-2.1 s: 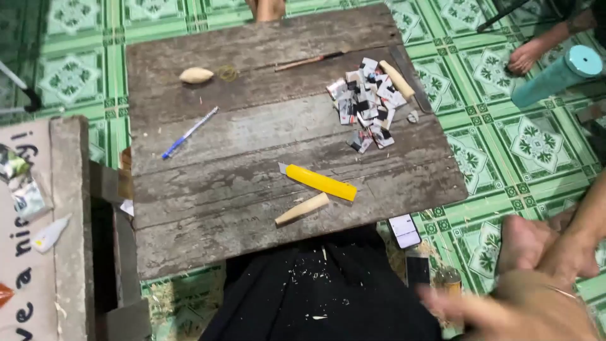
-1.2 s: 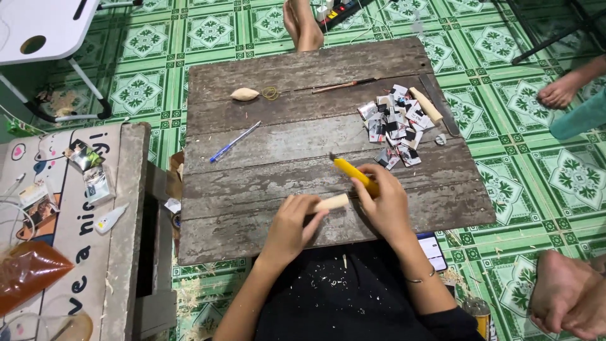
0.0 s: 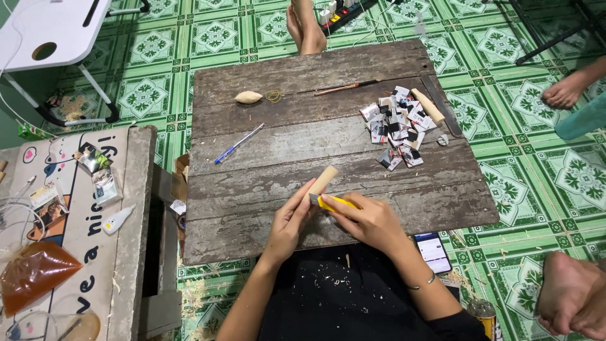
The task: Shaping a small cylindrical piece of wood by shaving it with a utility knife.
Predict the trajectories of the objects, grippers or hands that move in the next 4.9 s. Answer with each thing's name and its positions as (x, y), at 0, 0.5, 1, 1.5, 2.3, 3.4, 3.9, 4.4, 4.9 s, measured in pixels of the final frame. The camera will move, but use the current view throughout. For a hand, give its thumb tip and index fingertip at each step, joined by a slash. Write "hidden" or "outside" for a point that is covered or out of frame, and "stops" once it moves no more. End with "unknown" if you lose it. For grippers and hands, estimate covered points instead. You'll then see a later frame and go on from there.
yellow utility knife: (337, 204) (337, 201) (342, 199) (343, 199) (348, 192) (343, 204) (340, 205) (341, 201) (336, 207)
left hand: (307, 201)/(316, 180) (307, 199)/(315, 177) (309, 200)/(317, 178) (309, 199)/(316, 178) (311, 199)/(317, 178) (314, 214)/(315, 191) (313, 209)/(318, 188) stops
right hand: (334, 211)/(324, 199) (334, 209)/(325, 197) (337, 204)/(330, 192) (339, 201)/(334, 189) (342, 195)/(339, 178) (334, 211)/(333, 177) (335, 213)/(330, 177) (334, 206)/(329, 178) (331, 213)/(326, 179)

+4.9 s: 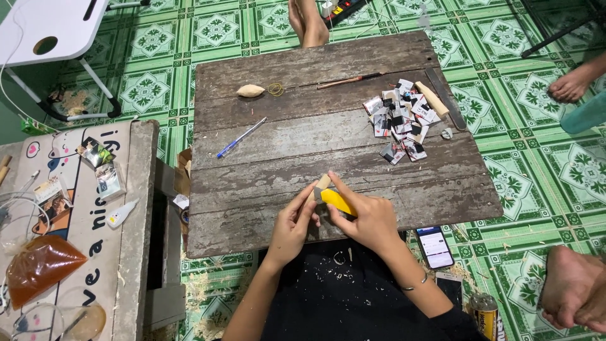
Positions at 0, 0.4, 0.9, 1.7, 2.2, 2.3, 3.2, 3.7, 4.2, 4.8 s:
yellow utility knife: (338, 202) (339, 202) (338, 204) (337, 204) (335, 204) (334, 204) (332, 203) (342, 200) (362, 191) (399, 172)
tapered cylindrical piece of wood: (316, 191) (317, 192) (316, 195) (315, 194) (315, 194) (314, 194) (314, 193) (323, 185) (329, 187) (320, 199)
left hand: (312, 204)/(316, 182) (313, 204)/(316, 184) (313, 205)/(316, 184) (311, 206)/(315, 184) (311, 206)/(314, 183) (311, 205)/(314, 183) (311, 207)/(312, 185) (318, 209)/(315, 189) (324, 202)/(327, 181) (319, 213)/(322, 187)
right hand: (332, 208)/(328, 173) (333, 208)/(330, 169) (333, 210)/(327, 173) (331, 212)/(324, 176) (328, 209)/(324, 176) (327, 209)/(323, 175) (326, 210)/(323, 175) (337, 206)/(347, 174) (358, 192)/(370, 197) (394, 177)/(396, 165)

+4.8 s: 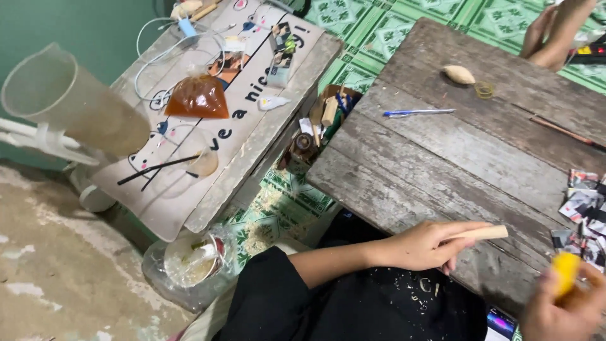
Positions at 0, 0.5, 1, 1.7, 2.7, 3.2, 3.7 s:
yellow utility knife: (565, 275) (498, 255) (497, 257) (487, 250) (491, 255) (500, 256) outside
left hand: (466, 245)/(490, 226) (470, 236)/(498, 219) (471, 236)/(498, 219) (460, 230)/(488, 213) (474, 242)/(498, 227) (472, 237)/(496, 222) (464, 233)/(485, 216)
right hand: (551, 274)/(569, 266) (491, 251)/(507, 244) (495, 255)/(510, 246) (477, 254)/(494, 244) (480, 257)/(500, 249) (489, 257)/(509, 250) outside

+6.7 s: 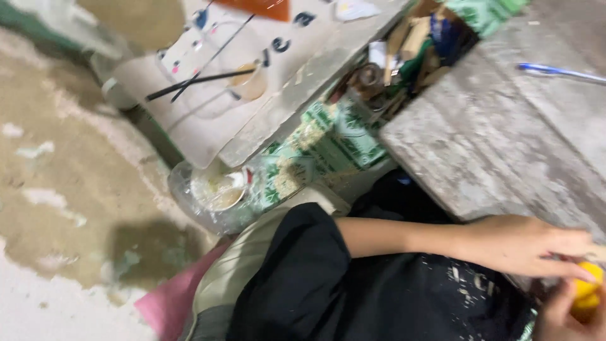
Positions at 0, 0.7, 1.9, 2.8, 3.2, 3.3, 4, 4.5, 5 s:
yellow utility knife: (587, 289) (601, 310) (573, 291) (557, 287) (559, 285) (560, 286) (564, 286) (578, 292) (561, 285)
tapered cylindrical piece of wood: (589, 256) (558, 248) (569, 262) (550, 248) (555, 251) (552, 250) (562, 255) (559, 261) (561, 255)
left hand: (579, 275)/(567, 262) (577, 286)/(565, 261) (592, 301)/(556, 281) (545, 276)/(582, 254) (551, 275)/(584, 257) (547, 275)/(576, 256) (566, 285)/(576, 264) (598, 293)/(550, 274) (572, 284)/(569, 270)
right hand: (576, 286)/(594, 280) (582, 301)/outside (560, 283)/(595, 282) (541, 280)/(570, 276) (544, 280)/(574, 279) (546, 280)/(576, 279) (552, 281)/(584, 281) (568, 284)/(598, 285) (546, 278)/(576, 279)

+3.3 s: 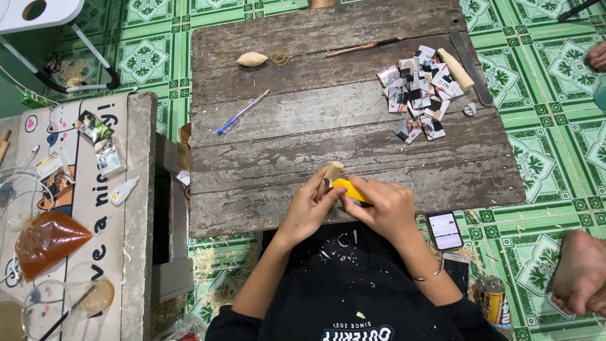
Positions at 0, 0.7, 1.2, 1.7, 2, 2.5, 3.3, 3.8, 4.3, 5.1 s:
yellow utility knife: (351, 190) (353, 188) (361, 183) (351, 190) (353, 187) (348, 194) (347, 194) (349, 197) (349, 195) (353, 193)
left hand: (342, 192)/(340, 168) (347, 190)/(341, 173) (353, 180)/(334, 194) (344, 188)/(341, 180) (351, 185)/(332, 199) (345, 193)/(337, 188) (348, 193)/(335, 198) (354, 197)/(338, 201) (355, 196)/(331, 203) (357, 190)/(322, 206)
right hand: (345, 195)/(350, 180) (347, 192)/(354, 177) (355, 184)/(362, 170) (343, 194)/(351, 179) (348, 191)/(355, 175) (341, 201)/(347, 184) (344, 198)/(348, 183) (343, 202)/(349, 185) (344, 199)/(349, 183) (346, 196)/(355, 180)

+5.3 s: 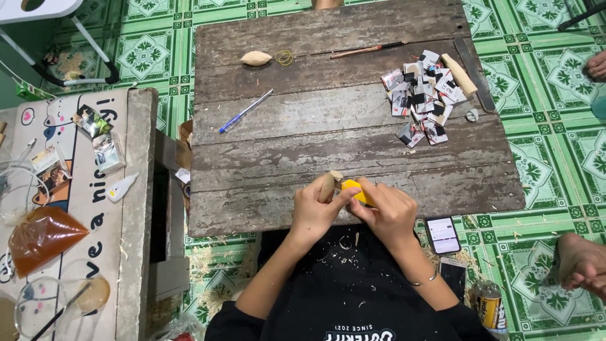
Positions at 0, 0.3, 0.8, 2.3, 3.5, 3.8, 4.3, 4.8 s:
left hand: (360, 191)/(323, 206) (358, 198)/(333, 197) (348, 193)/(350, 169) (352, 196)/(349, 168) (358, 198)/(346, 174) (350, 196)/(345, 179) (349, 189)/(339, 187) (351, 187)/(338, 184)
right hand: (352, 195)/(360, 179) (355, 196)/(363, 180) (344, 202)/(350, 187) (348, 200)/(353, 186) (351, 198)/(356, 183) (349, 195)/(353, 181) (350, 192)/(353, 178) (350, 189)/(354, 175)

